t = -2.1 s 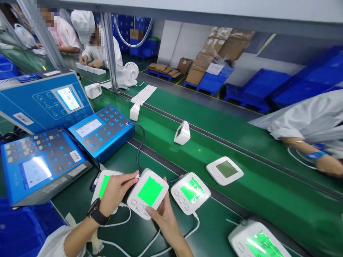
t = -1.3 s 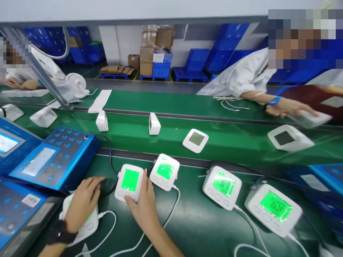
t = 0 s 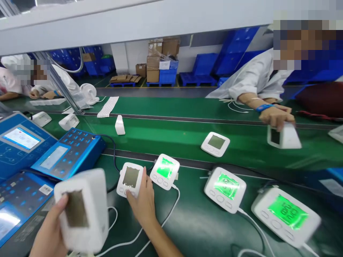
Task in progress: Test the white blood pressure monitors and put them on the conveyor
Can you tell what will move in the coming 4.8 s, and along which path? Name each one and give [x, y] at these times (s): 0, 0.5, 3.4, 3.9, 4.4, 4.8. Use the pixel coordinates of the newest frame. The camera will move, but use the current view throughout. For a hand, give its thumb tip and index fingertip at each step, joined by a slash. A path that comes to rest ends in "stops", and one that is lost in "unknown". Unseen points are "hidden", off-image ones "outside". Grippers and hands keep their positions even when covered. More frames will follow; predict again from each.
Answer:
right hand: [132, 191]/[144, 167] [145, 216]/[141, 198] unknown

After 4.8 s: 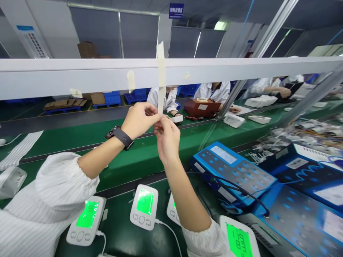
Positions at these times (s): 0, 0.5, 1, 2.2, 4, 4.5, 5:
white blood pressure monitor: [77, 166] [77, 166] [77, 166] [77, 166] [129, 230] [125, 237] [125, 237]
strip of masking tape: [161, 79] [164, 77] [153, 102] hidden hidden hidden hidden
left hand: [161, 115]/[158, 117] [168, 115]/[166, 119] [98, 166]/[104, 170] outside [120, 232]/[125, 222] outside outside
right hand: [160, 117]/[157, 121] [162, 117]/[157, 120] [107, 175]/[99, 171] outside unknown

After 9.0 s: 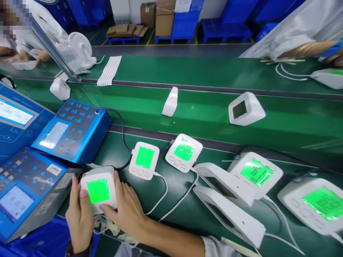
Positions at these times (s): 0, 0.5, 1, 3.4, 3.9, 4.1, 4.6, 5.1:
white blood pressure monitor: hidden [95, 202] [80, 167] [235, 99] stops
white blood pressure monitor: [99, 190] [100, 176] [105, 189] hidden hidden hidden hidden hidden
white blood pressure monitor: [170, 102] [170, 102] [170, 102] outside outside outside outside outside
left hand: [86, 193]/[73, 181] [110, 203]/[80, 188] [89, 187]/[57, 152] outside/[333, 254] outside outside outside outside
right hand: [101, 208]/[114, 171] [101, 191]/[117, 158] [111, 201]/[118, 171] outside outside outside outside outside

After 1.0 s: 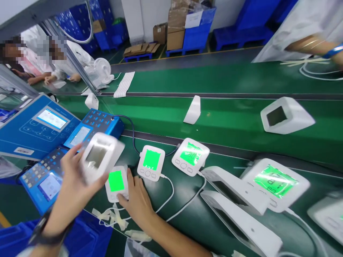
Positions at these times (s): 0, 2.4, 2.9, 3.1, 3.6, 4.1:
white blood pressure monitor: [100, 157] [242, 103] stops
white blood pressure monitor: [193, 110] outside hidden outside hidden hidden
left hand: [105, 175]/[85, 145] outside outside outside unknown

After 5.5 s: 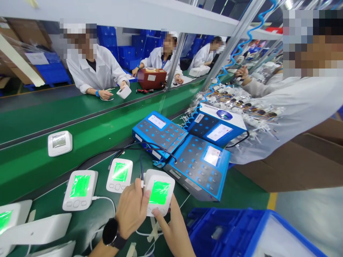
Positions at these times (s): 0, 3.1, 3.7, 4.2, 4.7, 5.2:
white blood pressure monitor: hidden [52, 232] [82, 221] [87, 220] [126, 190] [122, 188]
white power cable: hidden [122, 199] [112, 217] [112, 221] [126, 235] [126, 235]
left hand: [146, 188]/[144, 188] [41, 208]/[52, 202] [88, 201]/[83, 197] [93, 197]/[90, 188] [115, 162]/[110, 171] [111, 169]/[115, 174]
right hand: [156, 208]/[162, 189] [122, 192]/[119, 205] [109, 228]/[109, 253] [110, 226]/[107, 246] [120, 204]/[124, 188] [117, 200]/[123, 184]

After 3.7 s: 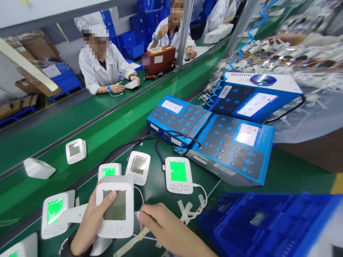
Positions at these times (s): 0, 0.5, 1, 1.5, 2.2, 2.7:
white blood pressure monitor: [138, 168] [138, 168] [138, 168] [137, 165] [136, 161] [108, 142]
white blood pressure monitor: [115, 207] [118, 206] [149, 178] [145, 177] [160, 177] [138, 165]
white power cable: [140, 203] [142, 206] [170, 186] stops
left hand: [116, 190]/[111, 187] [120, 186]/[116, 178] [135, 153]/[131, 162] [132, 160]/[136, 165] [146, 168]/[148, 156] [111, 147]/[112, 135]
right hand: [139, 213]/[143, 234] [140, 212]/[141, 228] [146, 192]/[147, 177] [143, 188]/[146, 173] [157, 188]/[161, 174] [140, 171]/[146, 158]

